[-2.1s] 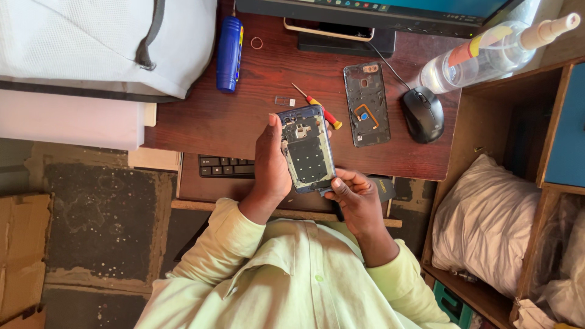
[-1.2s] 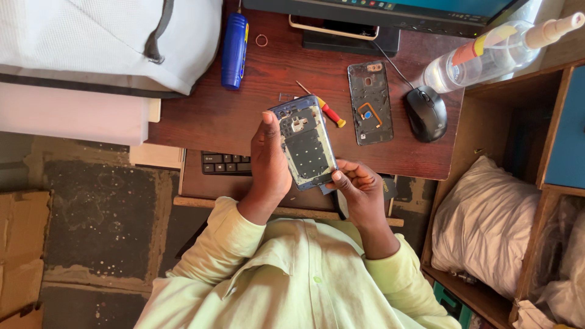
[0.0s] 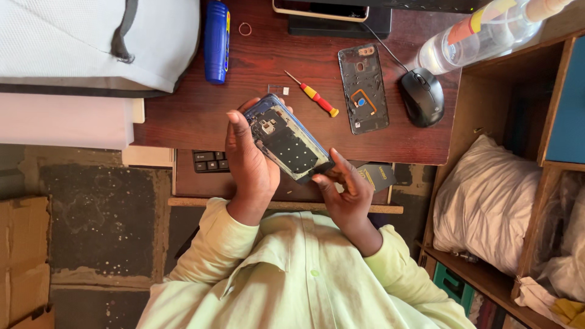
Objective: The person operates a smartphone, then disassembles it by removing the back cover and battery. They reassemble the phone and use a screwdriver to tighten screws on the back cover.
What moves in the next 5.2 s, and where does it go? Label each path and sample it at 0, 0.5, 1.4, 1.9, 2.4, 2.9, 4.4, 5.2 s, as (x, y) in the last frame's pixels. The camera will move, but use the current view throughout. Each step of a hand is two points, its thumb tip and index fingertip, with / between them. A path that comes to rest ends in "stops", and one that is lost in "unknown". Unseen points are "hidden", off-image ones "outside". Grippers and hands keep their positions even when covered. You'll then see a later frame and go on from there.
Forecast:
blue smartphone without back cover: (287, 139) (286, 142) (307, 157) (310, 168) (297, 167) (295, 165) (308, 142) (304, 135)
left hand: (230, 117)/(257, 102) (268, 120)/(262, 106) (318, 151)/(313, 136) (314, 168)/(312, 155) (285, 172)/(294, 154) (261, 160)/(278, 141) (304, 151)/(291, 133) (296, 142)/(287, 129)
right hand: (314, 176)/(333, 150) (330, 168)/(332, 156) (333, 143)/(332, 131) (338, 165)/(338, 156) (330, 170)/(332, 160) (326, 173)/(325, 164) (325, 160)/(347, 133) (340, 142)/(357, 133)

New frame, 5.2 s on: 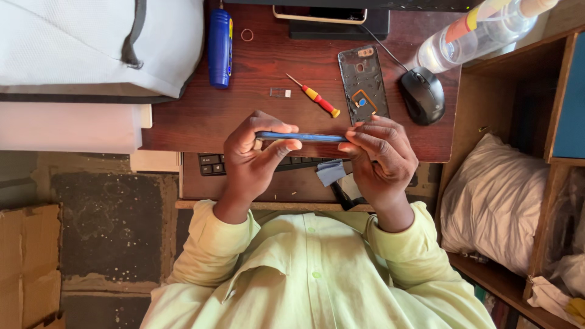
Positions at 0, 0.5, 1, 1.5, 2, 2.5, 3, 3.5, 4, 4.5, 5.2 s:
blue smartphone without back cover: (303, 137) (311, 140) (314, 145) (314, 147) (318, 143) (309, 141) (308, 132) (315, 122) (309, 128) (314, 133) (296, 138)
left hand: (296, 144)/(287, 132) (294, 146)/(281, 133) (288, 154)/(275, 139) (281, 149)/(271, 134) (269, 144)/(271, 130) (265, 145)/(266, 131) (269, 137)/(268, 127) (269, 124)/(271, 100) (261, 100)/(273, 84) (273, 102)/(284, 82) (254, 106)/(301, 99)
right hand: (338, 143)/(354, 133) (356, 150)/(371, 137) (365, 151)/(380, 143) (367, 160)/(380, 146) (361, 154)/(373, 142) (359, 148)/(366, 134) (365, 138)/(364, 119) (369, 119)/(365, 107) (359, 129)/(350, 119) (379, 122)/(337, 118) (294, 203)/(313, 165)

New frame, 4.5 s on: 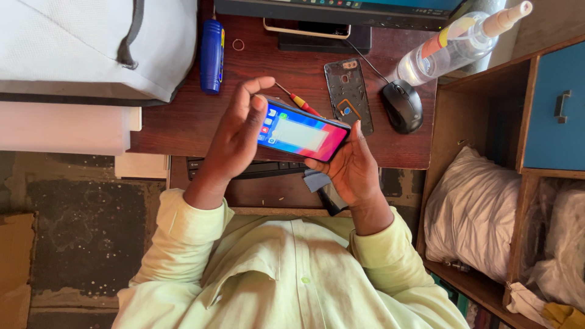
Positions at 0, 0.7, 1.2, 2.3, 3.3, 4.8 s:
blue smartphone without back cover: (301, 133) (283, 137) (280, 133) (269, 165) (253, 171) (297, 134)
left hand: (260, 101)/(271, 83) (242, 107)/(287, 100) (273, 118)/(268, 88) (252, 186)/(255, 163) (249, 206)/(247, 179) (299, 150)/(293, 91)
right hand: (362, 123)/(322, 119) (281, 200)/(300, 161) (341, 167)/(335, 149) (326, 205)/(332, 196) (308, 199)/(311, 187) (312, 198)/(308, 125)

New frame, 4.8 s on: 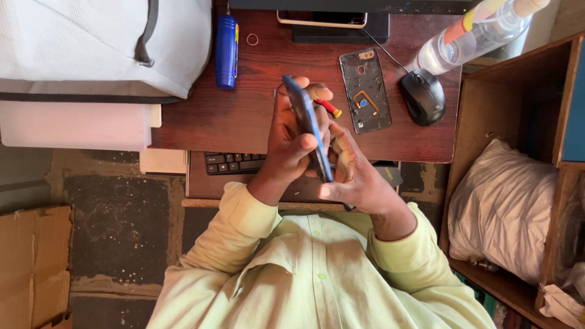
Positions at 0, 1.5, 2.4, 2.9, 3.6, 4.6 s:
blue smartphone without back cover: (308, 128) (304, 133) (316, 132) (323, 140) (321, 147) (341, 125)
left hand: (308, 144)/(303, 83) (255, 116)/(305, 90) (275, 121)/(318, 84) (309, 137)/(319, 83) (304, 141)/(316, 81) (326, 163)/(334, 117)
right hand: (322, 193)/(320, 119) (292, 179)/(335, 119) (295, 168)/(347, 115) (309, 176)/(322, 125) (329, 191)/(328, 133) (338, 162)/(342, 119)

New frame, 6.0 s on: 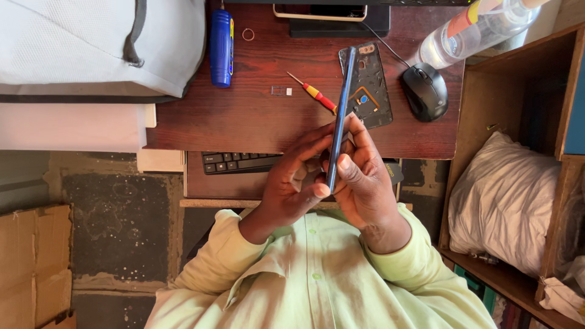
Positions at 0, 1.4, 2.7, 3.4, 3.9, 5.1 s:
blue smartphone without back cover: (342, 117) (343, 132) (329, 165) (335, 177) (331, 184) (345, 167)
left hand: (322, 190)/(330, 139) (315, 189)/(327, 149) (320, 184)/(329, 118) (309, 231)/(333, 160) (306, 239)/(322, 181) (330, 173)/(326, 159)
right hand: (343, 159)/(339, 114) (338, 177)/(343, 117) (321, 227)/(338, 136) (313, 223)/(344, 151) (314, 228)/(341, 158) (310, 179)/(376, 149)

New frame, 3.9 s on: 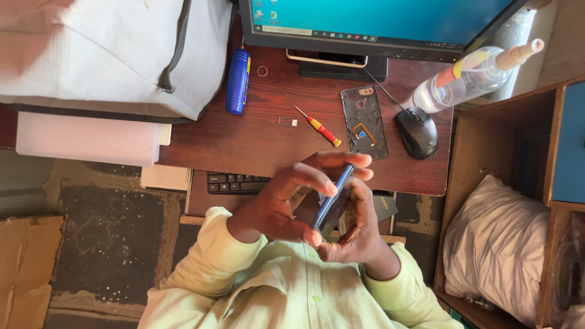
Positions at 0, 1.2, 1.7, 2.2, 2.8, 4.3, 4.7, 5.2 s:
blue smartphone without back cover: (333, 201) (345, 187) (320, 171) (331, 174) (337, 162) (348, 179) (346, 182) (342, 187)
left hand: (310, 246)/(325, 193) (333, 189)/(329, 176) (305, 155)/(300, 138) (278, 163)/(273, 138) (282, 148)/(286, 137) (310, 174)/(313, 164) stops
right hand: (315, 245)/(342, 180) (313, 199)/(373, 173) (314, 202)/(369, 167) (365, 204)/(396, 180) (377, 187)/(405, 166) (368, 190)/(387, 179) (360, 200)/(396, 184) (358, 206)/(394, 197)

